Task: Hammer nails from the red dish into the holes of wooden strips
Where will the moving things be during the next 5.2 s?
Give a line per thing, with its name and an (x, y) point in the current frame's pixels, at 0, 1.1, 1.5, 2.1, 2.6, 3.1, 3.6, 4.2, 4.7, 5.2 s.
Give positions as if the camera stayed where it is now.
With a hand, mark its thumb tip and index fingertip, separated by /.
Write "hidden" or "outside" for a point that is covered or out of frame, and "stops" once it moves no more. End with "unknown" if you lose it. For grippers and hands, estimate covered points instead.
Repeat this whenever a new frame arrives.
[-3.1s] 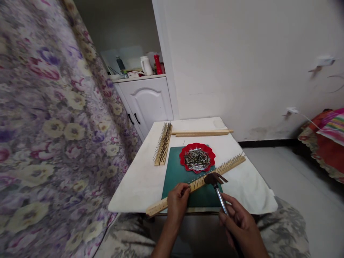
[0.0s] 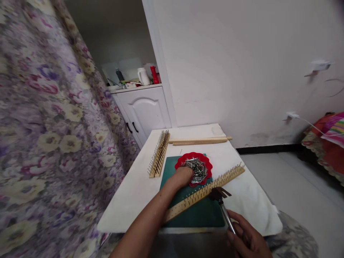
claw hammer: (226, 216) (217, 209) (220, 219) (219, 222) (218, 221) (210, 222) (188, 220) (190, 219) (220, 218) (222, 216)
metal nail: hidden (205, 219) (209, 239) (190, 216) (179, 203) (181, 203) hidden hidden hidden hidden
right hand: (228, 228)/(225, 213) (214, 223)/(214, 204) (217, 237)/(217, 211) (216, 239)/(215, 216) (216, 238)/(216, 215) (207, 237)/(205, 217) (190, 231)/(184, 214) (191, 232)/(186, 215) (220, 230)/(217, 213) (223, 228)/(221, 212)

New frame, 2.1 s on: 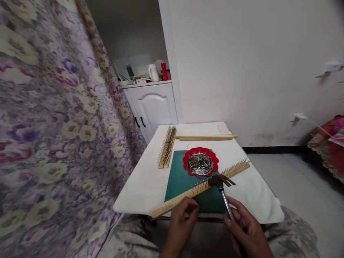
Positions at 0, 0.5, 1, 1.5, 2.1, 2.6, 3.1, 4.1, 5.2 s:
claw hammer: (226, 204) (226, 203) (218, 204) (198, 201) (199, 201) (227, 201) (228, 200) (225, 197) (225, 202)
metal nail: (198, 199) (188, 189) (189, 190) hidden hidden hidden hidden hidden hidden
metal nail: hidden hidden hidden hidden hidden hidden hidden (217, 210) (189, 192)
left hand: (198, 208)/(199, 211) (187, 190)/(189, 194) (188, 190)/(190, 194) (187, 191)/(188, 197) (188, 192)/(188, 197) (187, 176)/(190, 176) (192, 163)/(194, 164) (218, 213)/(216, 213) (187, 193)/(190, 197)
right hand: (225, 215)/(223, 199) (224, 215)/(223, 198) (216, 215)/(213, 200) (200, 210)/(194, 196) (201, 211)/(196, 198) (227, 210)/(223, 198) (229, 209)/(227, 198) (223, 205)/(222, 192) (223, 211)/(222, 198)

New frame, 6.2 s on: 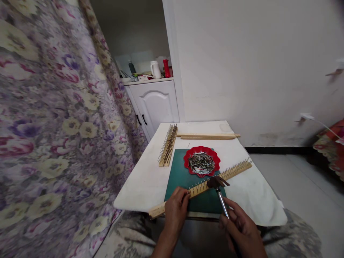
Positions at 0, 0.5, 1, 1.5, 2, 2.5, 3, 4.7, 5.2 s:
claw hammer: (223, 204) (219, 205) (199, 208) (198, 210) (206, 208) (200, 209) (222, 205) hidden hidden
left hand: (188, 194)/(190, 197) (188, 195)/(191, 197) (186, 197)/(188, 201) (185, 197)/(187, 202) (188, 196)/(191, 198) (186, 196)/(189, 201) (183, 201)/(183, 194) (205, 174)/(205, 171) (199, 167)/(197, 165)
right hand: (221, 213)/(221, 200) (217, 215)/(215, 201) (202, 223)/(195, 206) (201, 225)/(195, 208) (206, 220)/(202, 204) (202, 224)/(196, 207) (223, 216)/(220, 201) unknown

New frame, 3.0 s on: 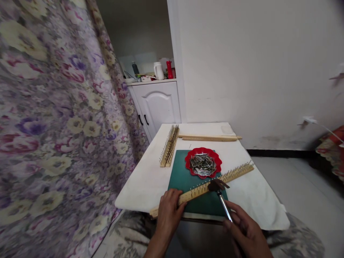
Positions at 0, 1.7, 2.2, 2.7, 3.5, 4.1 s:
claw hammer: (225, 206) hidden hidden hidden (230, 212) (210, 205)
metal nail: hidden hidden hidden (185, 175) (189, 190) (191, 190)
left hand: (184, 202)/(184, 195) (207, 175)/(206, 173) (201, 168)/(199, 166) (186, 174)/(185, 174) (188, 189)/(189, 191) (188, 190)/(190, 192)

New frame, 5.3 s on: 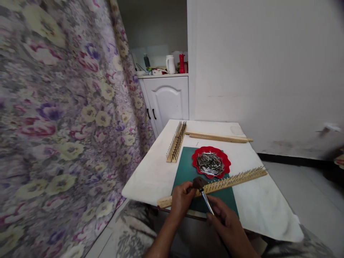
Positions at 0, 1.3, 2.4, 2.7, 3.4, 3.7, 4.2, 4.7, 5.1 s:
claw hammer: (208, 204) (227, 206) (239, 203) (242, 203) (242, 207) (237, 208) (236, 211) (233, 212) (227, 210)
metal nail: hidden hidden hidden hidden (189, 182) (192, 189) (194, 190) stops
left hand: (194, 189)/(197, 190) (193, 190)/(196, 189) (208, 172)/(210, 174) (208, 168)/(210, 170) (190, 183)/(188, 182) (192, 191)/(191, 192) (194, 191)/(194, 194) (195, 192)/(196, 196) (195, 192)/(196, 197)
right hand: (207, 213)/(203, 198) (228, 217)/(224, 202) unknown

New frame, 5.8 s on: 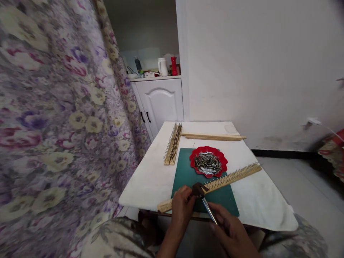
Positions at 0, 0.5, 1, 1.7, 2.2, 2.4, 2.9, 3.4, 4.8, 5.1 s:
claw hammer: (208, 209) (213, 207) (208, 208) (224, 207) (231, 203) (233, 202) (240, 198) (233, 195) (228, 206) (229, 205)
metal nail: hidden hidden hidden hidden hidden hidden (206, 164) (221, 206) (191, 190) (192, 190)
left hand: (192, 197)/(194, 202) (194, 195)/(197, 198) (194, 195)/(195, 200) (190, 192)/(194, 194) (207, 170)/(210, 171) (207, 170)/(209, 171) (205, 165)/(207, 168) (214, 203)/(220, 209) (191, 190)/(193, 195) (190, 190)/(193, 193)
right hand: (210, 223)/(203, 205) (216, 219)/(209, 203) (209, 221)/(203, 205) (228, 219)/(221, 203) unknown

